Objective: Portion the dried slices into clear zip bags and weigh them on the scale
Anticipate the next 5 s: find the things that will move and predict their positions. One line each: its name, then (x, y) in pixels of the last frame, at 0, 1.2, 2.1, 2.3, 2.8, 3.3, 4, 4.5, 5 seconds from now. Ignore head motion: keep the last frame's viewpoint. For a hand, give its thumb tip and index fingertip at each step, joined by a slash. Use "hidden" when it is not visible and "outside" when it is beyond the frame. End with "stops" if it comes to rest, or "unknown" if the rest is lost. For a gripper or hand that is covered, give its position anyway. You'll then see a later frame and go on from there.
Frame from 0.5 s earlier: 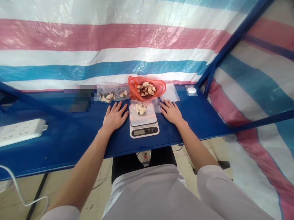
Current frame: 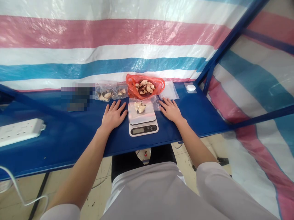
left hand: (126, 111)/(125, 103) (125, 104)/(126, 98) (137, 102)/(139, 97) (141, 94)/(141, 89) (140, 85)/(138, 89) (137, 88)/(136, 94) (135, 91)/(133, 94) (133, 91)/(131, 94) (133, 92)/(130, 94)
right hand: (160, 107)/(158, 101) (161, 101)/(159, 98) (151, 101)/(150, 98) (149, 97)/(146, 94) (149, 87)/(149, 83) (146, 87)/(146, 89) (147, 89)/(148, 92) stops

